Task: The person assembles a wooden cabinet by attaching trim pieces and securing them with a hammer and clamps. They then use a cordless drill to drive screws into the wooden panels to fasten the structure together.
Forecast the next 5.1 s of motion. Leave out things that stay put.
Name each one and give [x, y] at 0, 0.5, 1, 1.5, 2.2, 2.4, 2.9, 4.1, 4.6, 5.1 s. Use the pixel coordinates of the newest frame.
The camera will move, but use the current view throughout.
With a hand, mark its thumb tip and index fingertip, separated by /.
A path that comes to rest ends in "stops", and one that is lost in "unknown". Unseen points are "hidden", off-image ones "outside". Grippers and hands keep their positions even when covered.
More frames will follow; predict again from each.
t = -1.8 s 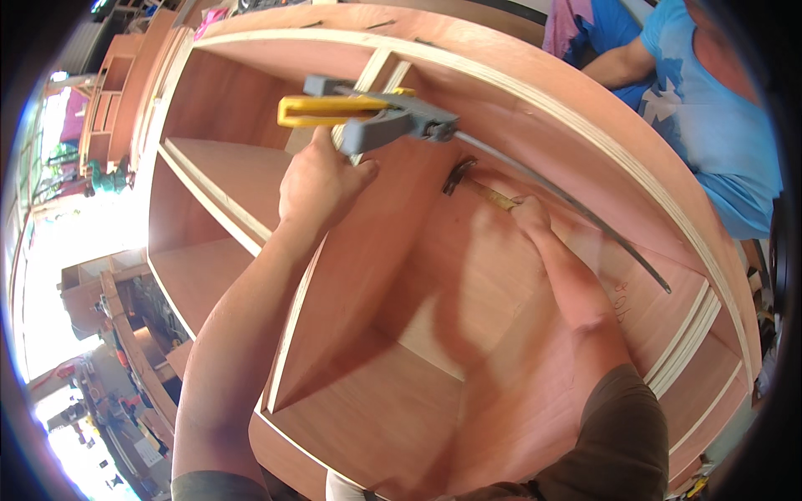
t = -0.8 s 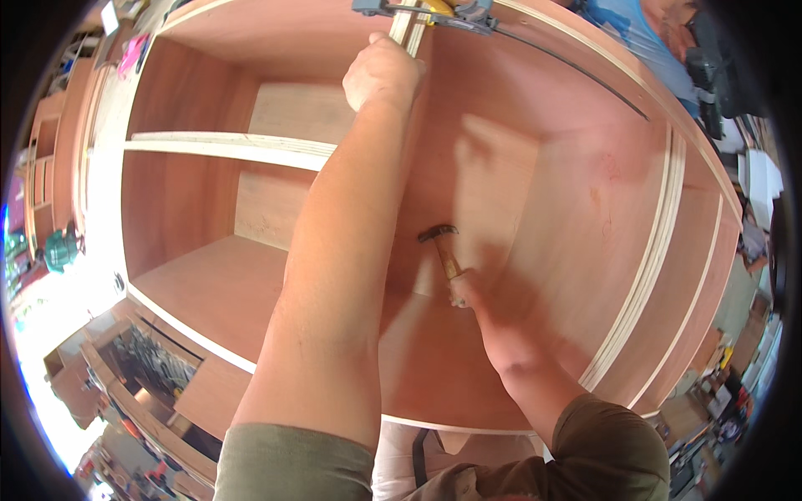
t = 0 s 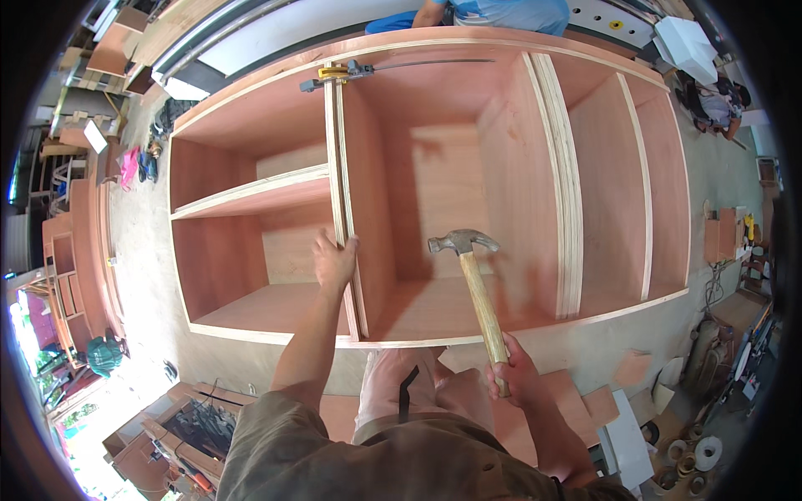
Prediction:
claw hammer with wooden handle: [480, 301] [485, 320] [504, 370] [448, 495] outside outside outside hidden hidden hidden
grey and yellow bar clamp: [357, 70] [357, 70] [357, 70] [357, 70] [357, 70] [357, 70] [357, 70] [363, 72] [367, 73] [397, 171]
left hand: [352, 239]/[324, 232] [347, 245]/[339, 247] [346, 238]/[336, 240] [366, 241]/[355, 245] [421, 340]/[407, 336] [418, 352]/[403, 348] [376, 311]/[363, 286] [364, 198]/[344, 200] [364, 202]/[340, 203] [362, 197]/[341, 196]
right hand: [495, 369]/[492, 335] [474, 346]/[477, 333] [494, 389]/[500, 384] [436, 496]/[440, 496] outside outside outside [339, 91]/[384, 67] [347, 79]/[384, 65] [397, 177]/[439, 157]

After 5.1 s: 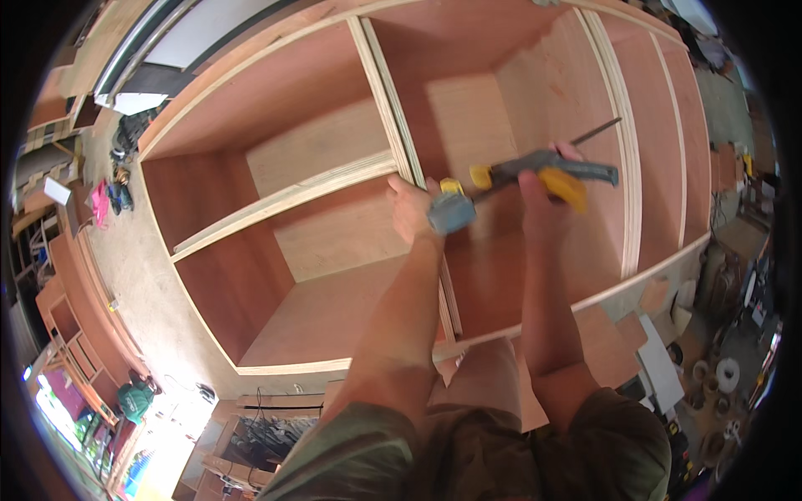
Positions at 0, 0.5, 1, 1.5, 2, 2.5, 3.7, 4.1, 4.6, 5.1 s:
grey and yellow bar clamp: [526, 169] [489, 321] [491, 341] [484, 328] [482, 329] [483, 321] [478, 324] [478, 323] [479, 322] [473, 320]
left hand: [430, 180]/[401, 182] [439, 225]/[433, 190] [438, 281]/[439, 275] [433, 282]/[440, 276] [441, 281]/[440, 278] [440, 284]/[438, 282] [441, 288]/[442, 287] [440, 286]/[441, 284] stops
right hand: [515, 171]/[560, 148] [477, 320]/[509, 310] [465, 330]/[501, 327] [462, 323]/[498, 317] [489, 363]/[481, 334] [492, 377]/[476, 357] [491, 380]/[495, 359] [491, 383]/[479, 363] [488, 378]/[468, 364] [478, 363]/[471, 355]

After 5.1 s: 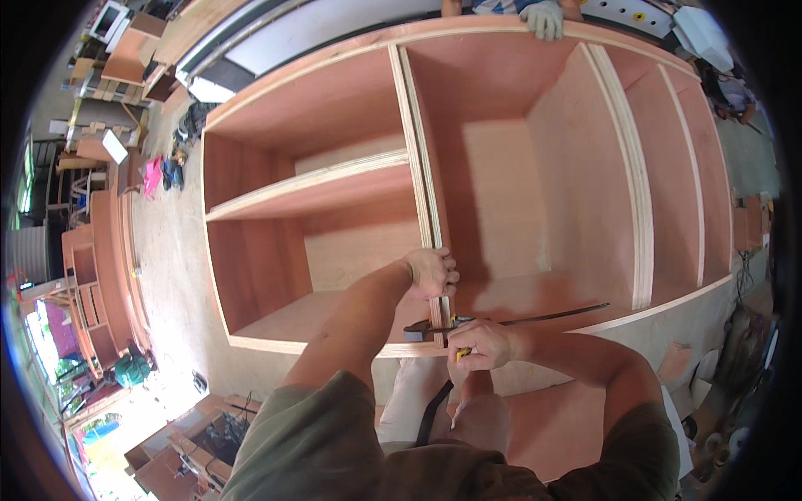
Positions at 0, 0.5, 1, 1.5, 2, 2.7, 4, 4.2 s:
grey and yellow bar clamp: [465, 326] [480, 337] stops
left hand: [436, 293]/[440, 288] [443, 286]/[449, 278] [397, 298]/[403, 258] [409, 363]/[421, 347] [408, 416]/[418, 404] [395, 419]/[399, 409] outside outside
right hand: [462, 366]/[455, 355] [489, 451]/[506, 447] [375, 484]/[384, 486] outside outside outside outside outside

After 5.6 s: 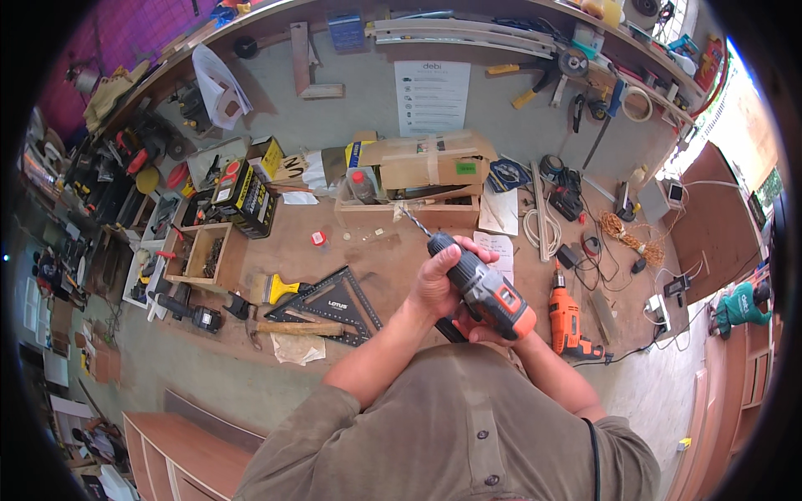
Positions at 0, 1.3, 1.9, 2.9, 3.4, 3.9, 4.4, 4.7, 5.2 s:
orange and grey cordless drill: [485, 296] [486, 306] [495, 299] [491, 316] [491, 322] [493, 324] [485, 333] [486, 345] [507, 330]
twist drill bit: [417, 224] [420, 235] [421, 237] [437, 236] [439, 239] [437, 251] [423, 279] [402, 279] [412, 275]
left hand: [451, 249]/[471, 248] [457, 255]/[466, 259] [463, 252]/[471, 256] [469, 259]/[478, 263] [476, 266]/[481, 273] [468, 268]/[475, 274] [430, 283]/[447, 281] [410, 286]/[411, 290] [389, 282]/[383, 282]
right hand: [469, 341]/[464, 307] [467, 330]/[472, 311] [475, 314]/[479, 301] [468, 338]/[471, 324] [470, 331]/[474, 325] [469, 343]/[474, 329] [476, 357]/[471, 342] [478, 368]/[477, 357] [491, 350]/[492, 342]

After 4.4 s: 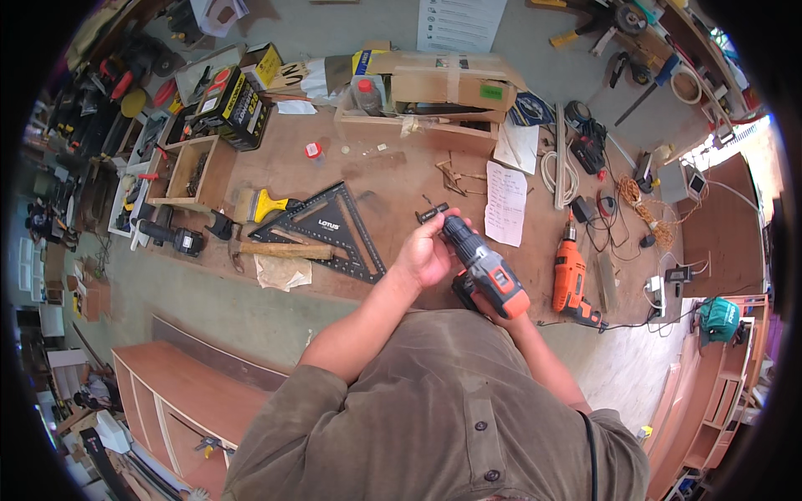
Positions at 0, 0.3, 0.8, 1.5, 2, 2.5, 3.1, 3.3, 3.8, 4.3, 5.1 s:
orange and grey cordless drill: [489, 274] [487, 287] [510, 275] [506, 283] [506, 283] [499, 285] [498, 285] [499, 286] [505, 283] stops
twist drill bit: [431, 205] [406, 202] [423, 194] stops
metal screwdriver bit: hidden hidden hidden hidden hidden hidden hidden [451, 185] [404, 203] [419, 209] [435, 209]
left hand: [438, 211]/[456, 211] [412, 210]/[412, 215] [389, 203]/[382, 202] [441, 223]/[437, 222] [438, 216]/[434, 214] [450, 194]/[453, 192] [449, 193]/[452, 192] [448, 188]/[451, 186] [402, 195]/[406, 190] [413, 206]/[414, 202] [433, 209]/[431, 204]
right hand: [476, 299]/[473, 283] [475, 312]/[477, 299] [491, 293]/[492, 285] [486, 301]/[487, 292] [486, 300]/[486, 290] [480, 302]/[487, 289] [479, 304]/[486, 289] [479, 304]/[486, 290] [486, 299]/[487, 289] [491, 297]/[490, 287] [492, 297]/[491, 285]

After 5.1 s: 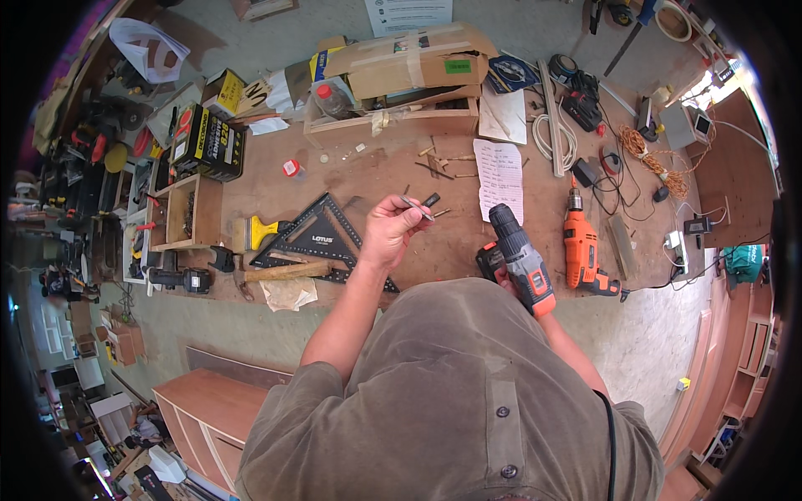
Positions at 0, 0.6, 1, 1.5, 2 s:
orange and grey cordless drill: [519, 262] [520, 262] [519, 262] [516, 241] [523, 254]
metal screwdriver bit: [419, 209] [419, 208] [416, 207] [421, 193] [442, 176]
left hand: [417, 210]/[413, 205] [415, 207]/[412, 207] [411, 206]/[411, 202] [415, 183]/[422, 180] [420, 163]/[440, 163]
right hand: [503, 281]/[500, 269] [502, 282]/[500, 271] [502, 282]/[499, 272] [505, 272]/[500, 257] [498, 272]/[498, 250]

